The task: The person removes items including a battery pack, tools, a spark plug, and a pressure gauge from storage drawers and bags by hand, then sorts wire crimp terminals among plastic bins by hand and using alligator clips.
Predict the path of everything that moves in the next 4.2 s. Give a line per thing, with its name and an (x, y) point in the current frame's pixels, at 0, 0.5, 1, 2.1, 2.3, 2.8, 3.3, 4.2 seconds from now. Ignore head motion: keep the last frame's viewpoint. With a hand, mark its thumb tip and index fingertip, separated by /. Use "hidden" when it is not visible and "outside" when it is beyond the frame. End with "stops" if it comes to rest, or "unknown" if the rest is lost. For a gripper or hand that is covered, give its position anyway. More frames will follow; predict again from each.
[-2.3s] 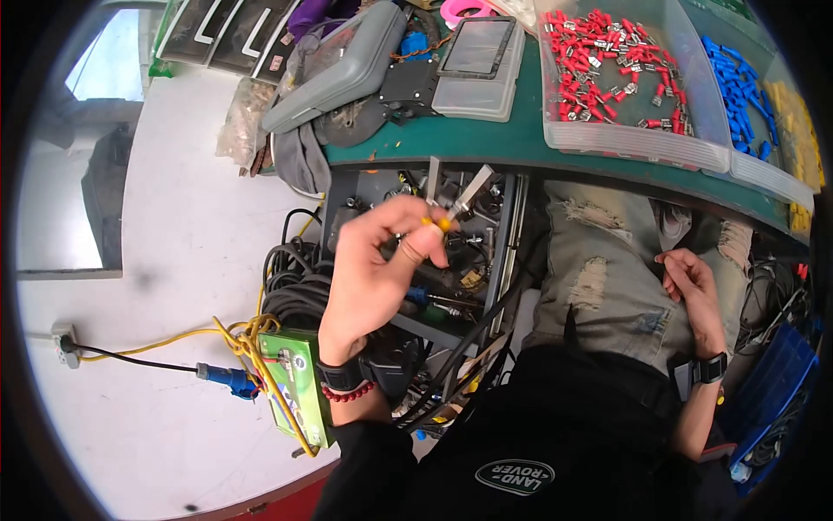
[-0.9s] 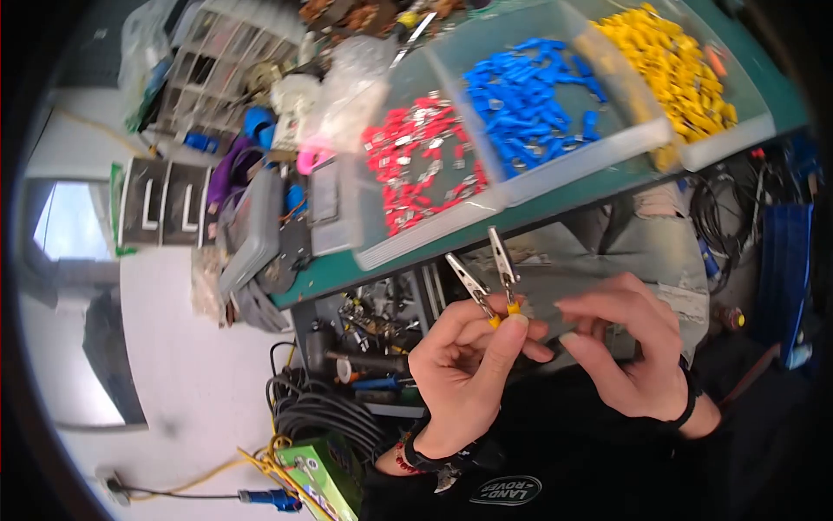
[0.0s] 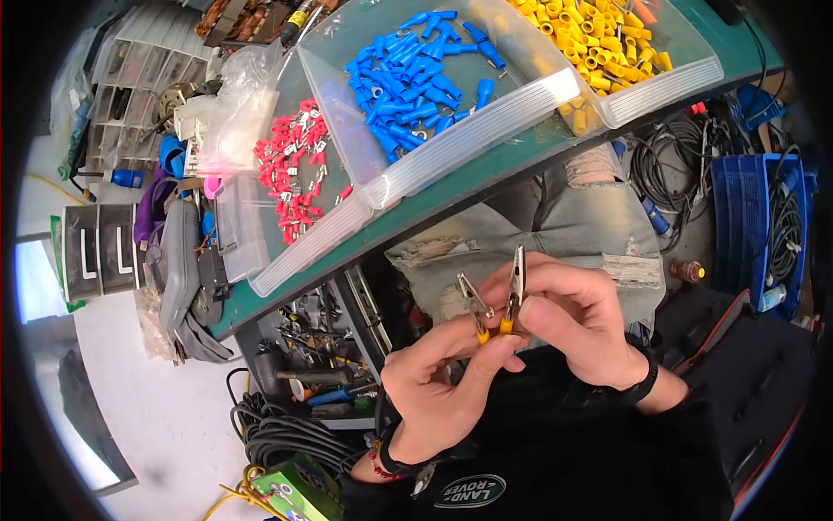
alligator clip with yellow sleeve: (472, 303) (482, 319) (497, 326) (421, 329) (428, 321) (434, 315) (443, 321) (429, 308)
alligator clip with yellow sleeve: (515, 288) (523, 298) (539, 301) (567, 272) (559, 276) (526, 283) (526, 300) (540, 276)
left hand: (506, 341)/(498, 316) (515, 345)/(504, 325) (525, 353)/(515, 333) (377, 328)/(438, 370) (400, 327)/(443, 369) (421, 331)/(453, 372) (429, 345)/(459, 384) (415, 322)/(458, 338)
right hand: (522, 311)/(487, 297) (534, 311)/(504, 311) (524, 324)/(513, 312) (592, 268)/(534, 282) (588, 262)/(523, 295) (550, 288)/(512, 308) (545, 308)/(515, 321) (562, 262)/(538, 324)

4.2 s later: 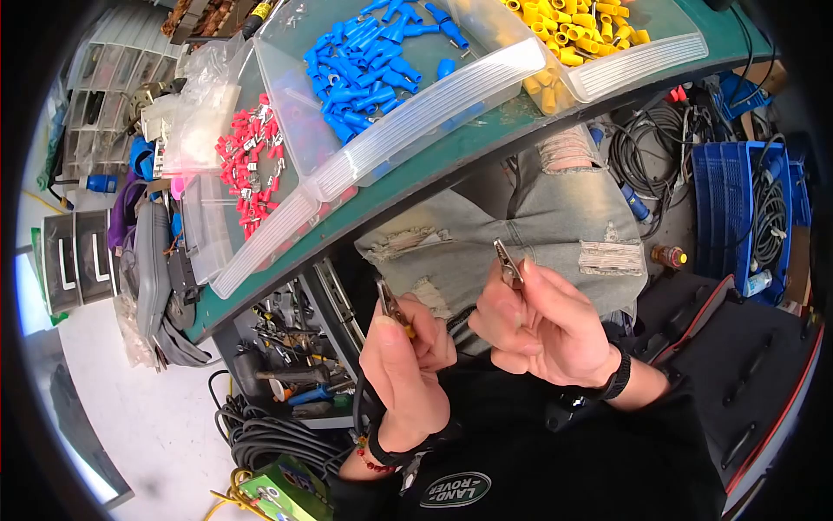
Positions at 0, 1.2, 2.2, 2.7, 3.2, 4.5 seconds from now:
alligator clip with yellow sleeve: (392, 305) (423, 337) (453, 352) hidden hidden hidden
alligator clip with yellow sleeve: (509, 267) (483, 311) hidden outside (578, 10) (568, 0)
left hand: (376, 320)/(426, 335) (415, 351)/(433, 364) (437, 326)/(456, 347) (451, 327)/(465, 334) (457, 330)/(476, 333) unknown
right hand: (534, 251)/(509, 319) (508, 300)/(478, 346) (813, 219)/(778, 215) (629, 6)/outside (636, 28)/outside (611, 13)/outside

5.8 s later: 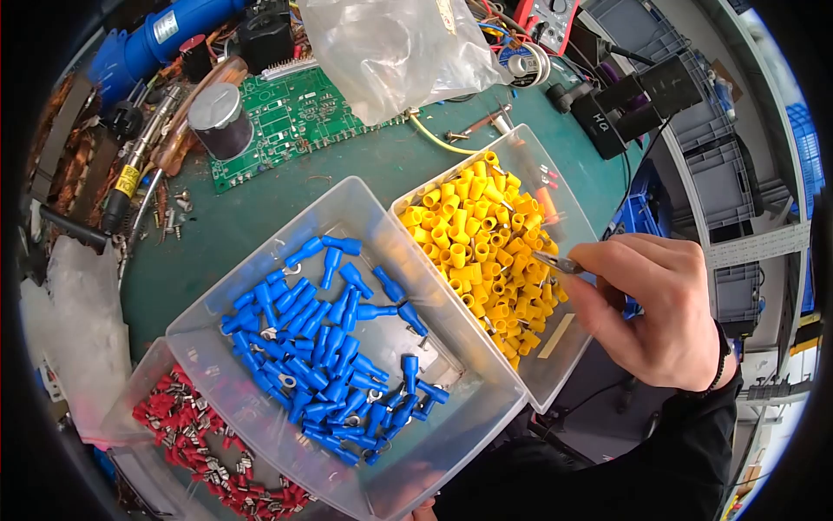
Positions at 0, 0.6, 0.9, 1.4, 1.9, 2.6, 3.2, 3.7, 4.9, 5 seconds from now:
alligator clip with yellow sleeve: hidden outside outside (152, 473) (158, 436) (147, 438) (159, 425) (170, 415) hidden hidden
alligator clip with yellow sleeve: (558, 263) (559, 284) (564, 290) (564, 287) (538, 283) (539, 284) (537, 285) (536, 290) (507, 271) (502, 275)
left hand: (417, 489)/(430, 478) outside/(423, 518) unknown
right hand: (578, 289)/(592, 278) (601, 312)/(599, 279) (604, 310)/(602, 280) (582, 294)/(569, 279) (541, 292)/(523, 263) (545, 297)/(534, 267) (545, 291)/(530, 268) (545, 296)/(534, 272) (548, 289)/(542, 246) (542, 286)/(538, 249)

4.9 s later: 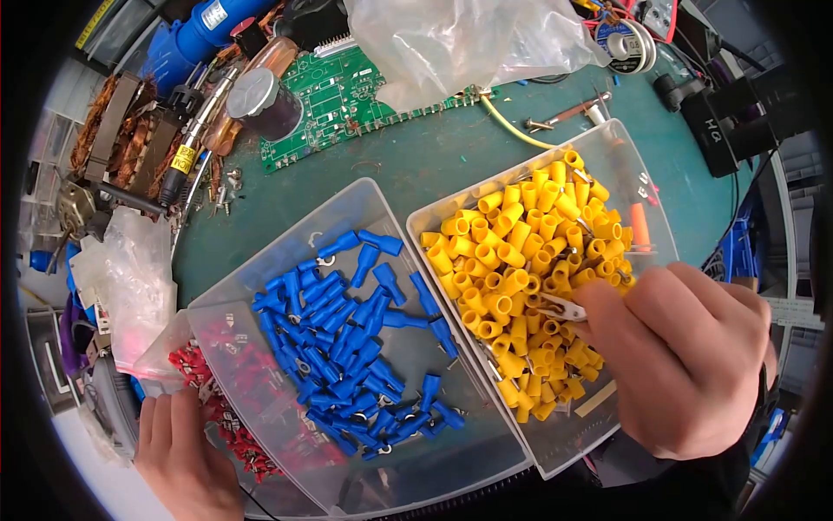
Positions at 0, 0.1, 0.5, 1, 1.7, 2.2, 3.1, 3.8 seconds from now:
alligator clip with yellow sleeve: hidden hidden (212, 412) (206, 417) (196, 423) outside hidden hidden
alligator clip with yellow sleeve: (562, 309) (554, 313) (622, 301) (586, 309) (594, 291) (627, 371) (781, 331) (787, 325)
left hand: (189, 421)/(197, 388) (190, 424)/(196, 388) (184, 439)/(192, 409) (197, 431)/(206, 404) (172, 436)/(176, 428) outside unknown
right hand: (607, 341)/(610, 291) (601, 336)/(603, 295) (644, 333)/(653, 293) (621, 344)/(621, 301) (623, 317)/(630, 292) (643, 414)/(659, 347) (769, 343)/(761, 342) (779, 332)/(774, 328)

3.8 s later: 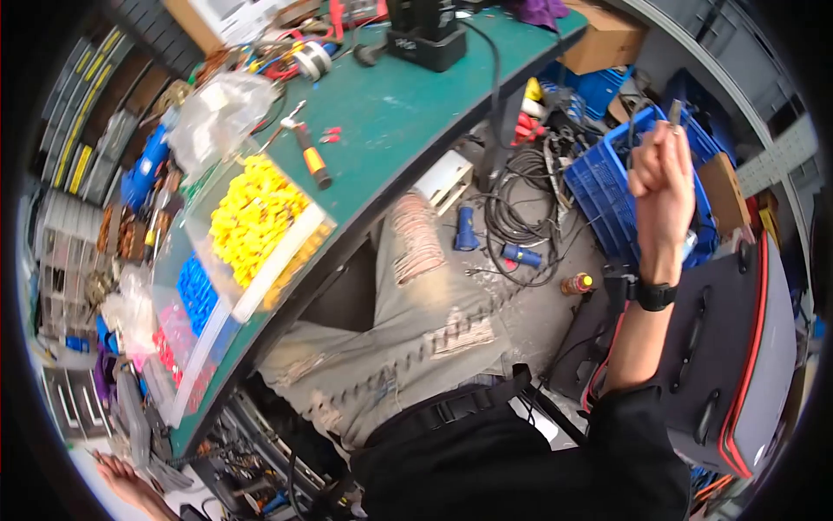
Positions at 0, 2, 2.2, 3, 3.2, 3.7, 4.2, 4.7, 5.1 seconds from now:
alligator clip with yellow sleeve: hidden hidden hidden (231, 515) (232, 474) (200, 454) (273, 446) (277, 451) (281, 455)
alligator clip with yellow sleeve: (674, 116) hidden hidden (527, 293) (404, 319) (358, 352) (360, 402) (392, 372) (426, 336)
right hand: (670, 134)/(657, 135) (770, 179)/(751, 169) (710, 217)/(688, 207) (536, 320)/(520, 323) (423, 332)/(419, 351) (367, 364)/(381, 379) (378, 408)/(385, 411) (421, 385)/(429, 377) (447, 346)/(453, 346)

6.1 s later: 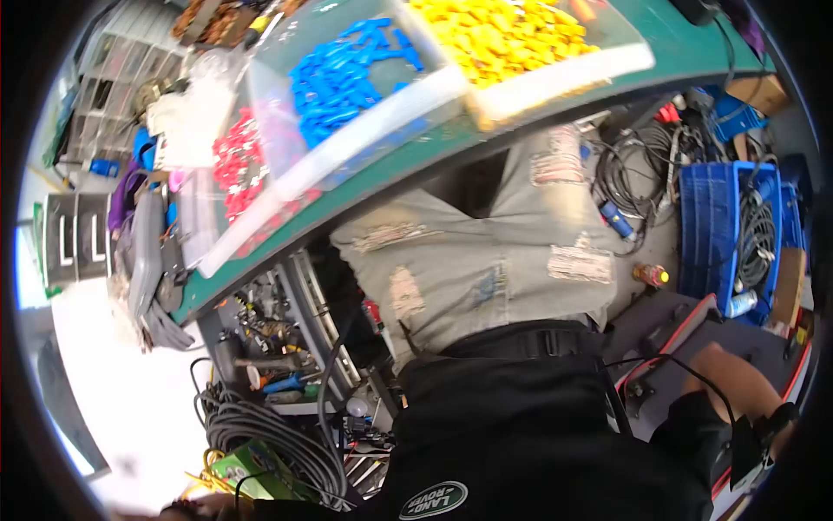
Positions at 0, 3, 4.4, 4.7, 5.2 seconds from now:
alligator clip with yellow sleeve: hidden hidden (82, 215) (111, 196) (160, 177)

